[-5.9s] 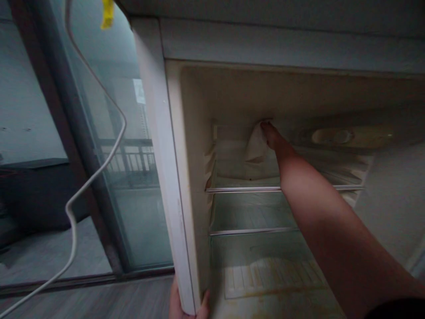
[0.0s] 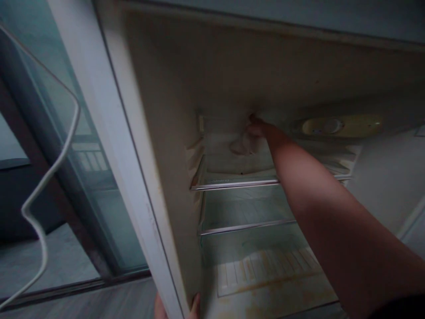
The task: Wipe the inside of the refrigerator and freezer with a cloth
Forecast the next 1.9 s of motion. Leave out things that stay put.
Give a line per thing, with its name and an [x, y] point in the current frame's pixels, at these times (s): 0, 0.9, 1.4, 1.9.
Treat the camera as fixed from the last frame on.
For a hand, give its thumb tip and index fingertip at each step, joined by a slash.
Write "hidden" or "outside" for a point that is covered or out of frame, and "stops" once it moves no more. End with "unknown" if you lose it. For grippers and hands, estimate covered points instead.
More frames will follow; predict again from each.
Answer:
white cleaning cloth: [244, 142] [266, 132] [276, 125] [288, 116]
right hand: [245, 133]/[249, 116] [255, 131]/[258, 114] unknown

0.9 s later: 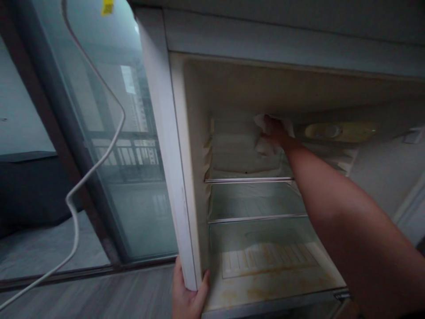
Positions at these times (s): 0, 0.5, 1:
white cleaning cloth: [271, 135] [280, 129] [291, 121]

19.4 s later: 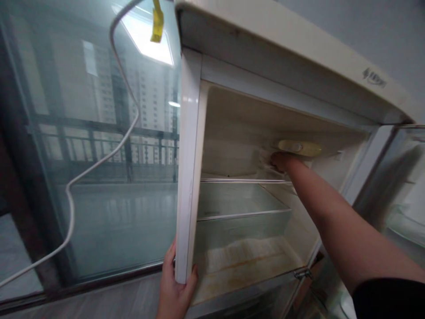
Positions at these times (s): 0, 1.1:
white cleaning cloth: [271, 166] [289, 171]
right hand: [277, 166]/[273, 165] [294, 172]/[297, 170]

